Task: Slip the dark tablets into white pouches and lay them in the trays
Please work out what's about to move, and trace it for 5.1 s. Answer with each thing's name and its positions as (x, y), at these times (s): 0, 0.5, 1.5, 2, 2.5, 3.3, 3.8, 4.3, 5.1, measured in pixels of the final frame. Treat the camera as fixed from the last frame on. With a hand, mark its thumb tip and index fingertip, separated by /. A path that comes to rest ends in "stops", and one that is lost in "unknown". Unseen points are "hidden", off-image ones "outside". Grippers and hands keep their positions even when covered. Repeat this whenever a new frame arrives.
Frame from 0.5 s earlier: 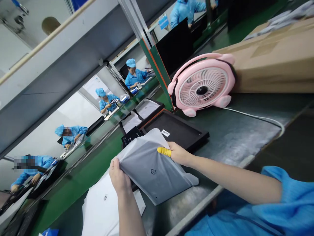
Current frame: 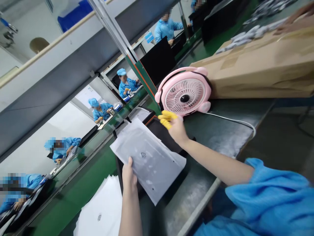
dark tablet: (150, 163) (161, 142) (154, 140) stops
white pouch: (147, 159) (160, 140) (154, 139) stops
dark tablet: (124, 155) (124, 155) (124, 155) (124, 155) (124, 155) (124, 155) (130, 158) (116, 154) (167, 169)
white pouch: (101, 213) (101, 213) (90, 231) (113, 212) (135, 193) (133, 197) (131, 198) (129, 198) (138, 213)
left hand: (130, 156)/(131, 155) (147, 141)/(141, 137) (114, 202)/(117, 202) unknown
right hand: (160, 125)/(159, 120) (165, 178)/(167, 179) (160, 185)/(162, 186) (161, 181)/(160, 180) (159, 171)/(153, 161) (138, 156)/(133, 150) (116, 147)/(119, 145) (106, 150)/(109, 143) (180, 157)/(181, 155)

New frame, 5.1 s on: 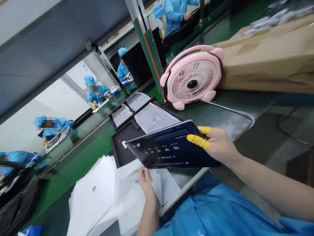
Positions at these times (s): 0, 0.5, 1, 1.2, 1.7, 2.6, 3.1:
dark tablet: (174, 148) (172, 161) (172, 153) (166, 145) (159, 144) (150, 145) (137, 164)
white pouch: (137, 187) (133, 190) (126, 175) (127, 160) (128, 148) (136, 149) (136, 164)
left hand: (144, 167)/(147, 175) (128, 164)/(131, 169) (148, 177)/(153, 183) (143, 167)/(147, 173) (139, 157)/(142, 162) (171, 176)/(169, 179) (158, 175)/(158, 171)
right hand: (187, 138)/(185, 137) (187, 153)/(189, 157) (179, 139)/(179, 140) (177, 131)/(178, 132) (172, 133)/(172, 134) (170, 130)/(168, 131) (142, 143)/(145, 144)

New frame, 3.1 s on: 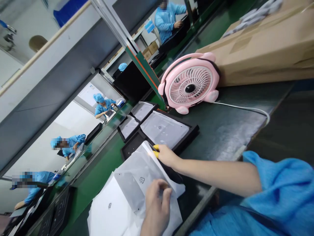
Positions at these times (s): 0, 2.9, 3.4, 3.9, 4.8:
dark tablet: (145, 178) (148, 167) (137, 171) (137, 149) (139, 156)
white pouch: (145, 178) (144, 169) (135, 166) (136, 147) (139, 155)
white pouch: (164, 216) (164, 216) (164, 216) (164, 216) (150, 184)
left hand: (167, 188)/(167, 185) (140, 178)/(134, 175) unknown
right hand: (147, 156)/(151, 157) (132, 138)/(140, 138) (118, 115)/(123, 118) (153, 120)/(153, 122) (182, 125)/(184, 123)

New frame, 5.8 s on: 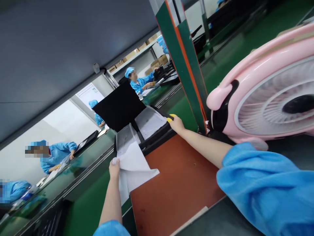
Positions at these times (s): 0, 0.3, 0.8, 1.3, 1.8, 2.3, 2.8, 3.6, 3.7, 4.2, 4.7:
white pouch: (133, 193) (134, 177) (143, 181) outside hidden hidden outside outside outside outside outside
right hand: (168, 119)/(169, 115) (171, 121)/(173, 117) (172, 120)/(178, 116) (166, 149)/(165, 140) outside outside unknown

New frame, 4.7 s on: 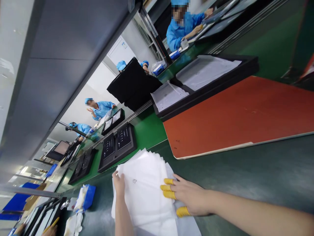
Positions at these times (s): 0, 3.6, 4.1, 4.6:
white pouch: (142, 187) (133, 202) (135, 203) outside
left hand: (120, 174)/(117, 171) (158, 193)/(153, 187) (144, 190)/(148, 193) outside
right hand: (176, 216)/(162, 196) outside (265, 210)/(252, 199) outside

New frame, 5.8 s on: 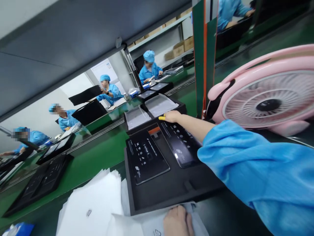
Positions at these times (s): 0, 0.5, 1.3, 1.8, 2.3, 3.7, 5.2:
white pouch: (155, 224) outside outside outside outside outside (198, 147)
dark tablet: (181, 143) (206, 142) outside outside outside outside (198, 151)
left hand: (183, 216)/(189, 219) (186, 225)/(185, 220) (146, 229)/outside outside outside outside/(144, 222) (171, 153)/(170, 146)
right hand: (160, 119)/(165, 119) (178, 115)/(186, 113) outside outside/(234, 235) outside outside outside

